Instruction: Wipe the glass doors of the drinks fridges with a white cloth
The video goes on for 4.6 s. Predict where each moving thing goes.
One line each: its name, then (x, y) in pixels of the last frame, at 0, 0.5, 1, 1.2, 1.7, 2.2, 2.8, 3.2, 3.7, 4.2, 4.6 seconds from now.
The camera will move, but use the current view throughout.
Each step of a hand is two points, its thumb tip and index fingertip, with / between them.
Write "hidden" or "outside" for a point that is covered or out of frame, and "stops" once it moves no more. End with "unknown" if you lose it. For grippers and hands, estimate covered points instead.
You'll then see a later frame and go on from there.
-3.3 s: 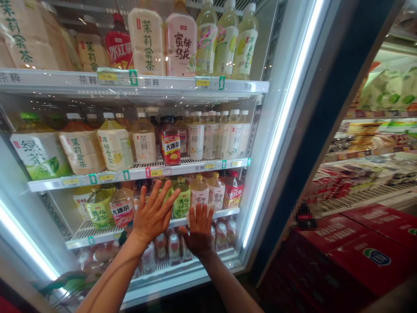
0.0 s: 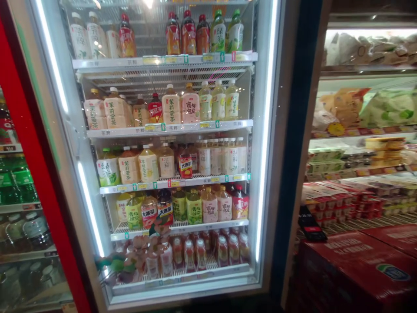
white cloth: hidden hidden (190, 210) (166, 157) (159, 158) (162, 163) (166, 180) (170, 187) (173, 186) (179, 185) (191, 188)

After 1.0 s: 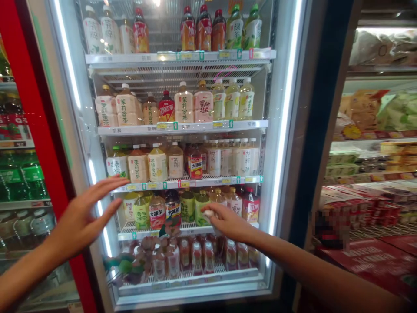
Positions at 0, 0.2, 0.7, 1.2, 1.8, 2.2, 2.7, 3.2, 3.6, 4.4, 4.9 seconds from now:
white cloth: (208, 213) (184, 157) (173, 158) (176, 163) (179, 181) (183, 188) (185, 187) (193, 186) (205, 190) (194, 194) (179, 175)
left hand: (125, 206)/(130, 186) (150, 199)/(159, 183) (153, 193)/(149, 176) (154, 201)/(152, 187) (155, 201)/(155, 188) (158, 217)/(158, 205) (160, 233)/(158, 223) (159, 235)/(161, 224) (170, 232)/(172, 219) (199, 220)/(208, 200) (185, 198)/(187, 173)
right hand: (206, 211)/(197, 210) (183, 167)/(172, 155) (161, 181)/(159, 161) (163, 189)/(163, 164) (170, 208)/(167, 184) (173, 215)/(170, 194) (172, 215)/(172, 194) (178, 209)/(180, 190) (198, 208)/(195, 193) (189, 225)/(184, 215) (197, 188)/(198, 170)

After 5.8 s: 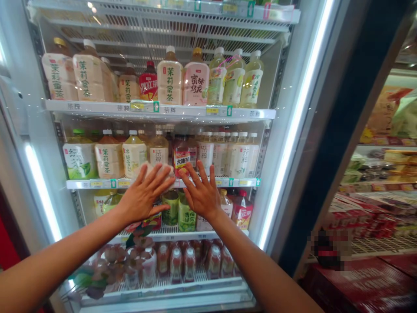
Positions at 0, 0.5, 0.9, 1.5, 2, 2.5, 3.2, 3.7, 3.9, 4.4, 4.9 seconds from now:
white cloth: (161, 177) (166, 201) (142, 172) (142, 207) (140, 198) (138, 203) (137, 222) (134, 203) (133, 166) (110, 98) (138, 110)
left hand: (170, 208)/(175, 178) (169, 227)/(179, 199) (164, 200)/(162, 169) (150, 236)/(159, 209) (154, 222)/(156, 195) (151, 230)/(155, 205) (147, 242)/(156, 220) (149, 222)/(151, 199) (157, 191)/(151, 163) (144, 126)/(131, 88) (160, 148)/(159, 109)
right hand: (184, 188)/(181, 171) (185, 187)/(180, 169) (176, 191)/(182, 173) (171, 197)/(180, 179) (164, 210)/(173, 191) (164, 210)/(173, 192) (164, 211)/(174, 192) (165, 210)/(174, 192) (166, 209)/(174, 191) (189, 187)/(198, 163) (180, 161)/(191, 131)

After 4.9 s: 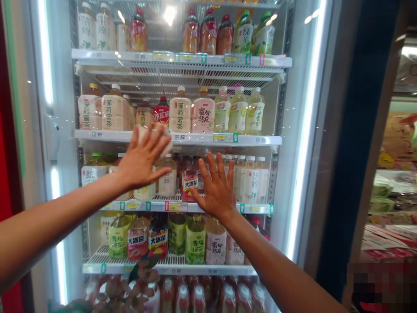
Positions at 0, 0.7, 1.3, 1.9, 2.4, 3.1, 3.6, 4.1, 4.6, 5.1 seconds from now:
white cloth: (154, 141) (147, 190) (127, 166) (156, 214) (156, 220) (130, 208) (132, 184) (130, 175) (141, 180) (121, 168)
left hand: (171, 174)/(172, 140) (151, 222)/(168, 196) (151, 191)/(145, 161) (163, 244)/(173, 212) (161, 252)/(174, 224) (141, 235)/(148, 208) (150, 214)/(152, 186) (152, 198)/(148, 170) (161, 206)/(160, 178) (142, 194)/(138, 166)
right hand: (190, 186)/(201, 160) (192, 188)/(203, 168) (177, 200)/(196, 178) (180, 199)/(198, 179) (182, 208)/(194, 191) (181, 216)/(190, 198) stops

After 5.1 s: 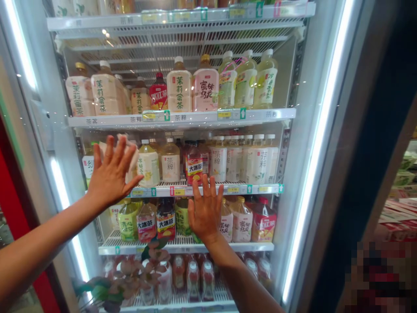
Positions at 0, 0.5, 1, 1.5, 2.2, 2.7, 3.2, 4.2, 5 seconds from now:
white cloth: (119, 155) (140, 142) (184, 132) (213, 132) (218, 139) (210, 145) (204, 172) (184, 218) (139, 185)
left hand: (145, 180)/(137, 151) (161, 164)/(157, 134) (198, 159)/(204, 125) (221, 172)/(229, 140) (224, 180)/(232, 146) (225, 185)/(230, 149) (217, 209)/(225, 174) (189, 242)/(200, 216) (160, 208)/(153, 180)

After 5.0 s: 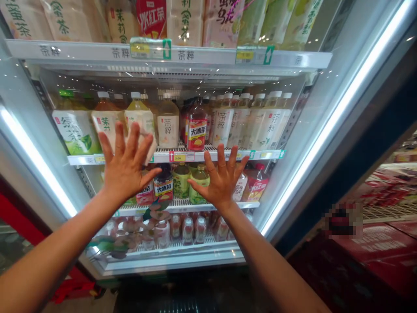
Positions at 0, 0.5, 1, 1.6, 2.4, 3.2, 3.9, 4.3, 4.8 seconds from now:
white cloth: (132, 146) (147, 163) (167, 165) (155, 174) (160, 128) (247, 147) (185, 197) (147, 172) (147, 200)
left hand: (159, 173)/(150, 140) (176, 185)/(166, 155) (180, 178)/(187, 156) (119, 204)/(102, 189) (123, 200)/(104, 182) (160, 202)/(154, 186) (156, 202)/(148, 186) (123, 198)/(105, 181) (121, 198)/(103, 183)
right hand: (187, 179)/(204, 151) (189, 177)/(204, 152) (203, 175)/(210, 155) (142, 203)/(139, 178) (143, 168)/(148, 133) (217, 174)/(243, 154) (176, 211)/(181, 190) (149, 199)/(138, 171) (152, 224)/(135, 203)

